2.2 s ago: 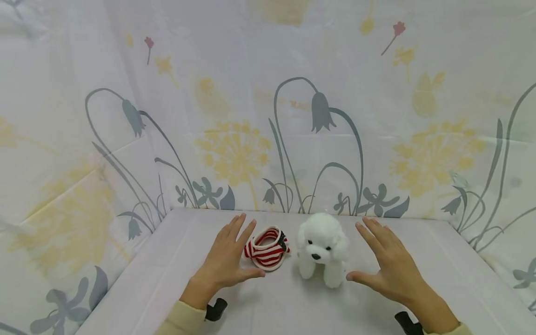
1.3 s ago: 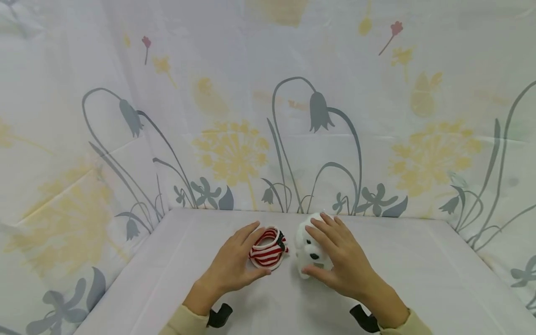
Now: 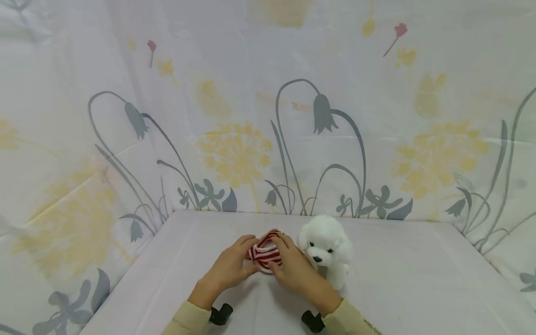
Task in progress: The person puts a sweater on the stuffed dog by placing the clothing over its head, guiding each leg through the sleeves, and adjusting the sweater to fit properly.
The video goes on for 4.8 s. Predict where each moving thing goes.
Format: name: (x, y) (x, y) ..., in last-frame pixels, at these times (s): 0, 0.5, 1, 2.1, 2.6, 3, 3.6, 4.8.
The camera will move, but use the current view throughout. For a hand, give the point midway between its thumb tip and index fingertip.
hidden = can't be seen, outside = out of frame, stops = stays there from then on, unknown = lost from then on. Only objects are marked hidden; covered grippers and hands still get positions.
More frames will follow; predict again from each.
red and white striped sweater: (265, 253) (268, 257) (268, 270) (282, 297) (299, 282) (313, 268) (332, 235) (330, 231)
left hand: (262, 252) (267, 259) (261, 268) (272, 294) (285, 281) (296, 266) (319, 233) (319, 236)
right hand: (271, 249) (277, 258) (276, 279) (303, 305) (322, 292) (335, 273) (355, 235) (344, 241)

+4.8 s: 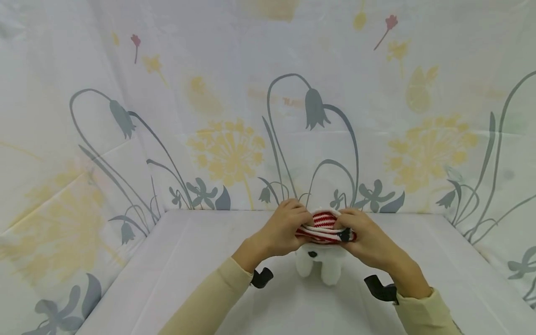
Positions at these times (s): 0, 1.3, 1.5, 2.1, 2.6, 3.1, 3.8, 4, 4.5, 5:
red and white striped sweater: (324, 228) (325, 222) (325, 224) (326, 231) (310, 233) (311, 236) (310, 240) (312, 238) (311, 245) (308, 244)
white stuffed dog: (319, 255) (323, 250) (322, 252) (325, 255) (311, 266) stops
left hand: (313, 233) (322, 229) (322, 232) (316, 231) (299, 234) (301, 237) (302, 240) (305, 239) (300, 245) (296, 232)
right hand: (338, 237) (332, 237) (329, 236) (333, 236) (318, 236) (314, 241) (319, 243) (320, 243) (321, 240) (316, 239)

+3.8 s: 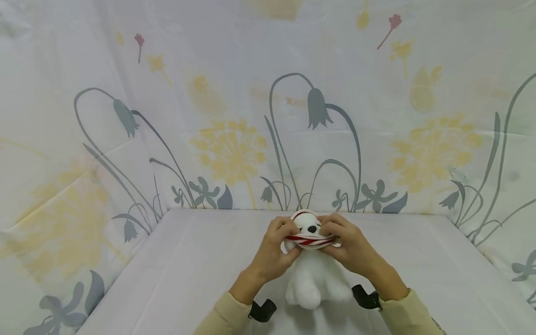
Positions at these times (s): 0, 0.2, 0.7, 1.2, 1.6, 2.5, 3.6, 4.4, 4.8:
red and white striped sweater: (312, 240) (313, 238) (312, 245) (309, 244) (308, 247) (306, 234) (306, 256) stops
white stuffed dog: (314, 262) (315, 261) (314, 263) (313, 263) (311, 268) (307, 252) (304, 262) (306, 267) (302, 267)
left hand: (303, 240) (307, 238) (301, 244) (298, 232) (300, 231) (301, 232) (296, 233) (296, 233) (292, 234)
right hand: (321, 243) (322, 243) (322, 240) (317, 239) (318, 233) (316, 233) (314, 235) (317, 238) (316, 242)

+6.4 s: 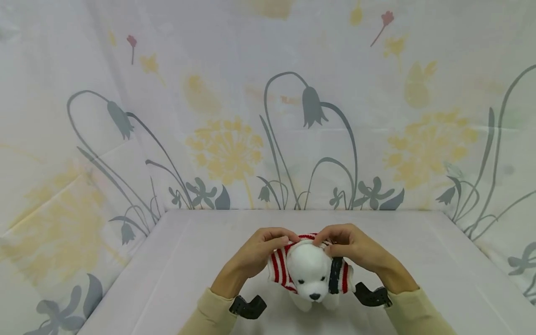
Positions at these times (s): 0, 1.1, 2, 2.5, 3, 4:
red and white striped sweater: (309, 267) (310, 282) (307, 262) (301, 263) (293, 251) (311, 266)
white stuffed dog: (309, 275) (312, 278) (310, 266) (313, 266) (311, 254) (297, 256)
left hand: (297, 242) (302, 257) (297, 245) (304, 246) (297, 241) (299, 237)
right hand: (322, 246) (323, 262) (317, 248) (309, 246) (313, 235) (307, 245)

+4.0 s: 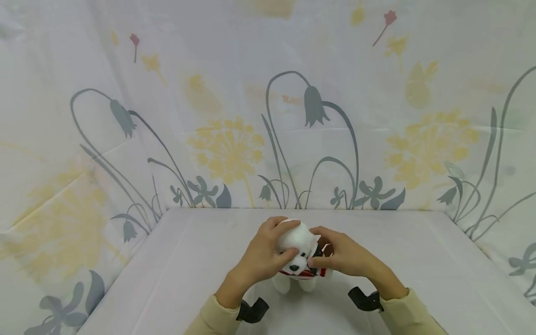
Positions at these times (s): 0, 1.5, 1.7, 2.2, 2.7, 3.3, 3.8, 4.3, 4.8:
red and white striped sweater: (312, 265) (298, 252) (301, 246) (306, 246) (312, 249) (305, 238) stops
white stuffed dog: (298, 255) (298, 239) (303, 236) (306, 238) (314, 236) (314, 231) (315, 228) (319, 229) (319, 228)
left hand: (300, 236) (291, 227) (286, 229) (296, 230) (310, 243) (302, 239) (299, 238) (302, 238) (303, 245)
right hand: (308, 244) (307, 238) (313, 233) (319, 229) (324, 224) (305, 237) (300, 246) (302, 249) (304, 251)

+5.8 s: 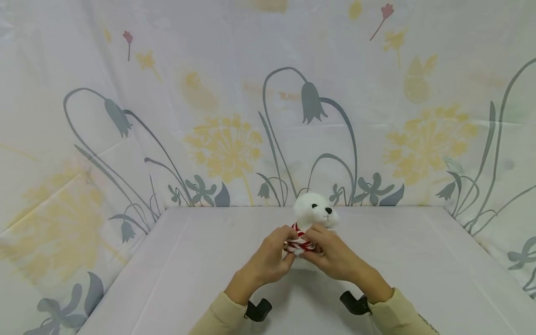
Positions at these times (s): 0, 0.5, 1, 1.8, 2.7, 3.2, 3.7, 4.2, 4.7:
red and white striped sweater: (300, 241) (300, 241) (299, 240) (297, 239) (298, 241) (302, 248) (307, 252) (309, 250) (312, 252)
white stuffed dog: (313, 225) (312, 229) (310, 230) (307, 232) (302, 239) (307, 255) (308, 257) (308, 261) (305, 265)
left hand: (297, 247) (299, 245) (298, 245) (297, 243) (292, 236) (295, 240) stops
right hand: (302, 252) (302, 249) (303, 249) (302, 244) (300, 244) (305, 234) (305, 243) (308, 240) (308, 238)

